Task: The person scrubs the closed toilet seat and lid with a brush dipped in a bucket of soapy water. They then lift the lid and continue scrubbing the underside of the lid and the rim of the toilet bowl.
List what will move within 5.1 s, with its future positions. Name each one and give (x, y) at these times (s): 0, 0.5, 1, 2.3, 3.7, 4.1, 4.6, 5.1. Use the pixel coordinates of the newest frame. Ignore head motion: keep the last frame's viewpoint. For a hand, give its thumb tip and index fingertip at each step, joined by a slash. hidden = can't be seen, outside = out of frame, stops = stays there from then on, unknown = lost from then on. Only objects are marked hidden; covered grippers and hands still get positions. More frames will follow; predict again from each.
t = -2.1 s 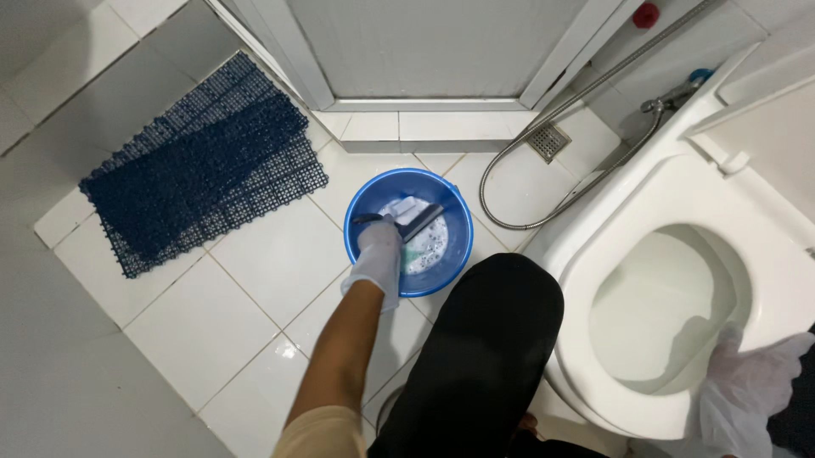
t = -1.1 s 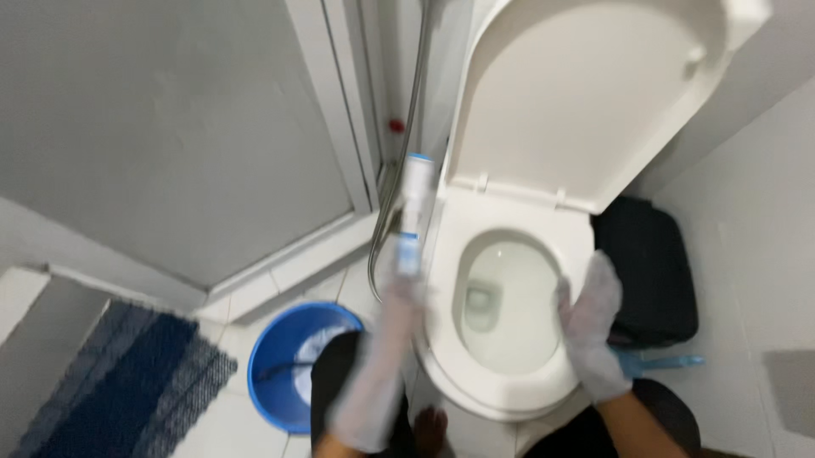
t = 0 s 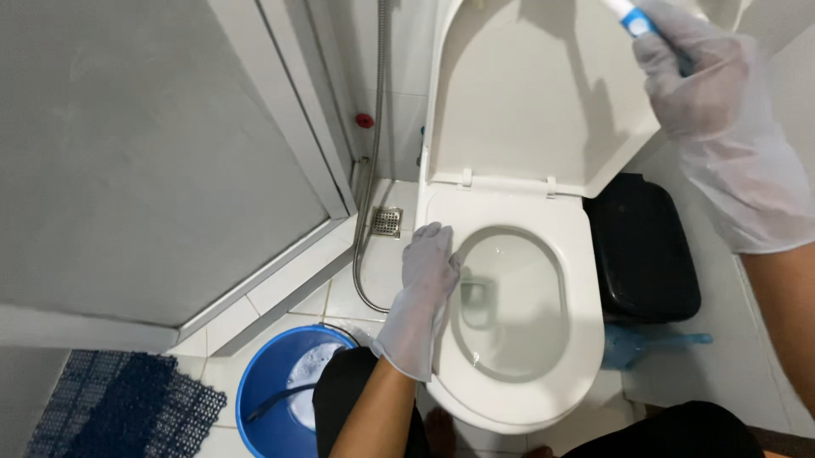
white and blue scrub brush: (627, 13) (521, 188) (606, 31) (544, 57) (538, 60) (491, 174) (499, 142) (505, 111)
left hand: (455, 254)/(449, 241) (457, 252)/(451, 235) (456, 257)/(452, 234) (460, 257)/(452, 231) (458, 258)/(454, 231) (460, 257)/(453, 229) (459, 257)/(452, 227) (461, 257)/(448, 223)
right hand: (643, 48)/(636, 16) (540, 200)/(541, 191) (630, 68)/(619, 41) (566, 111)/(565, 84) (566, 90)/(562, 68) (516, 194)/(508, 178) (521, 160)/(520, 151) (531, 146)/(527, 121)

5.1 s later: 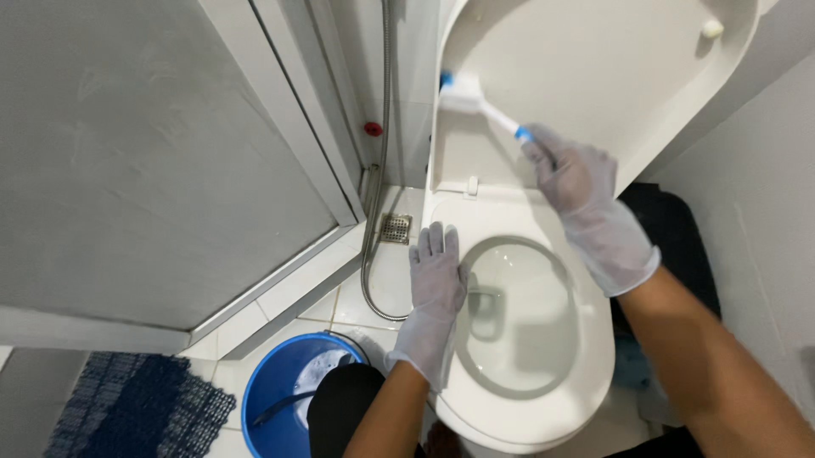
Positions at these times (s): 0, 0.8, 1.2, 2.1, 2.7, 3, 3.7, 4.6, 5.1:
white and blue scrub brush: (507, 122) (555, 57) (513, 133) outside (537, 199) (548, 176) (654, 3) (556, 198) (663, 38)
right hand: (533, 157)/(529, 132) (587, 79)/(590, 75) (538, 153)/(541, 149) (654, 20)/(651, 21) (551, 208)/(555, 204) (568, 182)/(571, 184) (685, 27)/(685, 62) (574, 209)/(578, 207) (690, 56)/(694, 77)

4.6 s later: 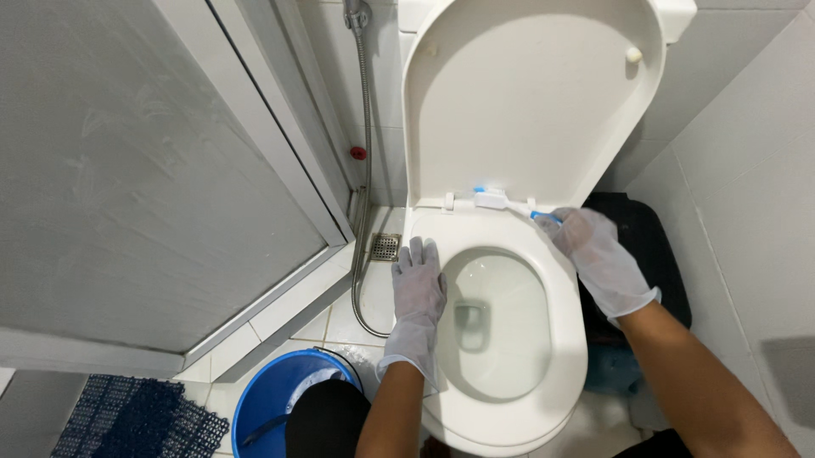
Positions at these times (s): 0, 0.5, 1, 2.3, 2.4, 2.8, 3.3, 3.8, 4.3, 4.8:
white and blue scrub brush: (523, 210) (587, 65) (620, 22) (572, 97) (549, 141) (528, 208) (638, 15) (571, 152) (553, 206) (584, 147)
right hand: (539, 219)/(545, 218) (609, 80)/(621, 97) (641, 34)/(652, 57) (594, 115)/(595, 112) (566, 151)/(574, 152) (544, 213)/(550, 206) (654, 28)/(654, 56) (582, 164)/(596, 176) (573, 199)/(576, 208) (598, 154)/(607, 158)

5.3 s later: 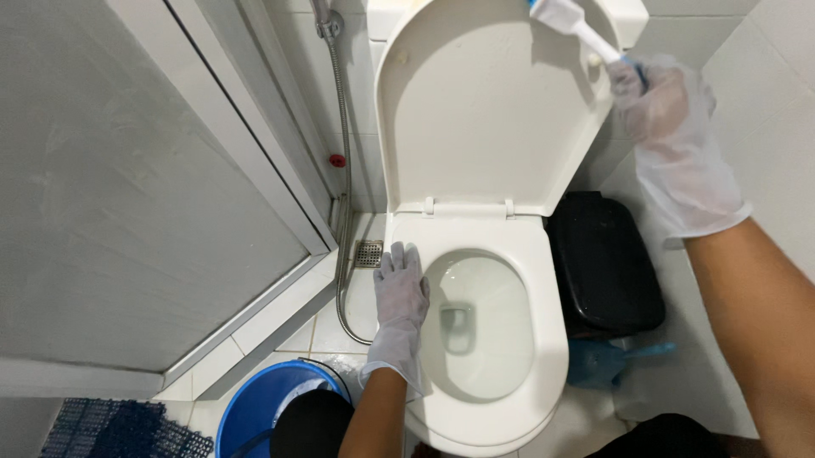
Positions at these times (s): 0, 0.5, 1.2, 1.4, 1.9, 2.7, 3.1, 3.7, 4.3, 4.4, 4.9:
white and blue scrub brush: (602, 48) (534, 205) (595, 90) (613, 50) (561, 177) (599, 112) (592, 103) (493, 254) (485, 205) (484, 221) (489, 201)
left hand: (422, 279)/(410, 247) (425, 284)/(411, 251) (422, 280)/(410, 249) (422, 280)/(410, 248) (424, 283)/(410, 251) (424, 283)/(410, 251) (422, 281)/(411, 250) (514, 273)/(508, 268) (478, 217)/(478, 220) (474, 225)/(477, 229) (489, 205)/(480, 205)
right hand: (619, 62)/(623, 85) (543, 208)/(553, 212) (612, 107)/(610, 116) (633, 65)/(631, 94) (574, 188)/(583, 188) (606, 121)/(605, 143) (605, 131)/(605, 131) (503, 290)/(494, 267) (536, 284)/(555, 268) stops

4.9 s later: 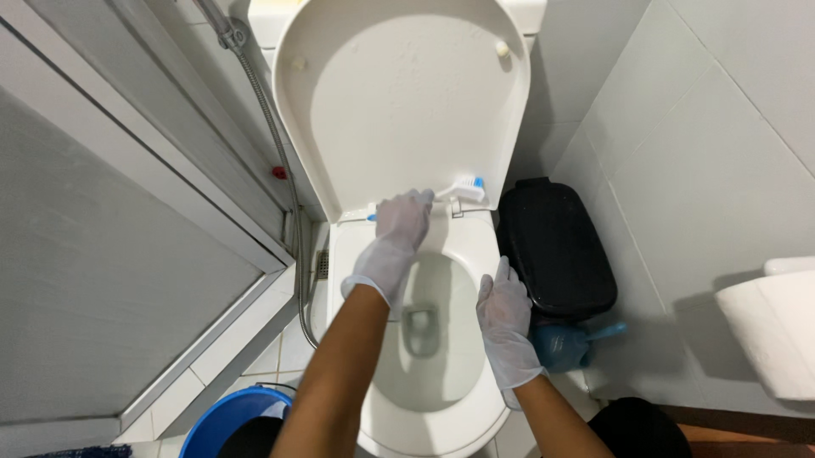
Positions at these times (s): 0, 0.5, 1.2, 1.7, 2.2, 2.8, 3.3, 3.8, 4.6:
white and blue scrub brush: (430, 198) (449, 87) (443, 214) (452, 145) (472, 120) (474, 211) (493, 130) (475, 218) (443, 216)
left hand: (430, 203)/(423, 203) (419, 111)/(437, 94) (435, 217)/(437, 220) (448, 147)/(445, 146) (457, 146)/(461, 138) (465, 225)/(473, 232) (482, 161)/(498, 163) (473, 223)/(479, 236) (439, 230)/(436, 232)

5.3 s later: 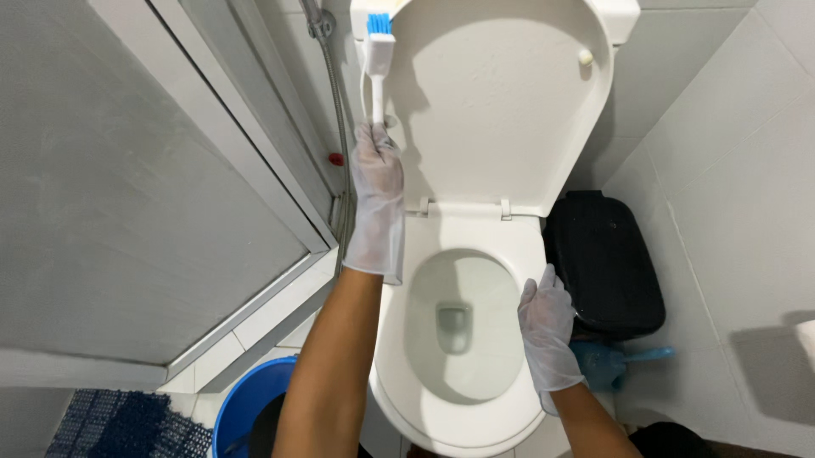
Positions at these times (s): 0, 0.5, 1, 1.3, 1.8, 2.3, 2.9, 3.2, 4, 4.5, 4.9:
white and blue scrub brush: (378, 108) (380, 139) (380, 133) (385, 157) (384, 156) (391, 129) (392, 158) (396, 148) (369, 226) (236, 426) (270, 414)
left hand: (381, 129)/(389, 130) (382, 157)/(392, 153) (392, 156)/(392, 148) (395, 177)/(400, 181) (391, 172)/(398, 175) (403, 162)/(399, 151) (404, 175)/(405, 175) (407, 169)/(416, 173) (369, 249)/(371, 247) (231, 439)/(236, 441) (281, 429)/(276, 427)
right hand: (533, 284)/(551, 267) (533, 285)/(552, 268) (534, 285)/(553, 268) (535, 284)/(554, 267) (535, 283)/(553, 266) (535, 284)/(553, 267) (532, 285)/(551, 268) (533, 286)/(552, 268) (533, 286)/(552, 268) (531, 285)/(549, 271) (534, 288)/(546, 291)

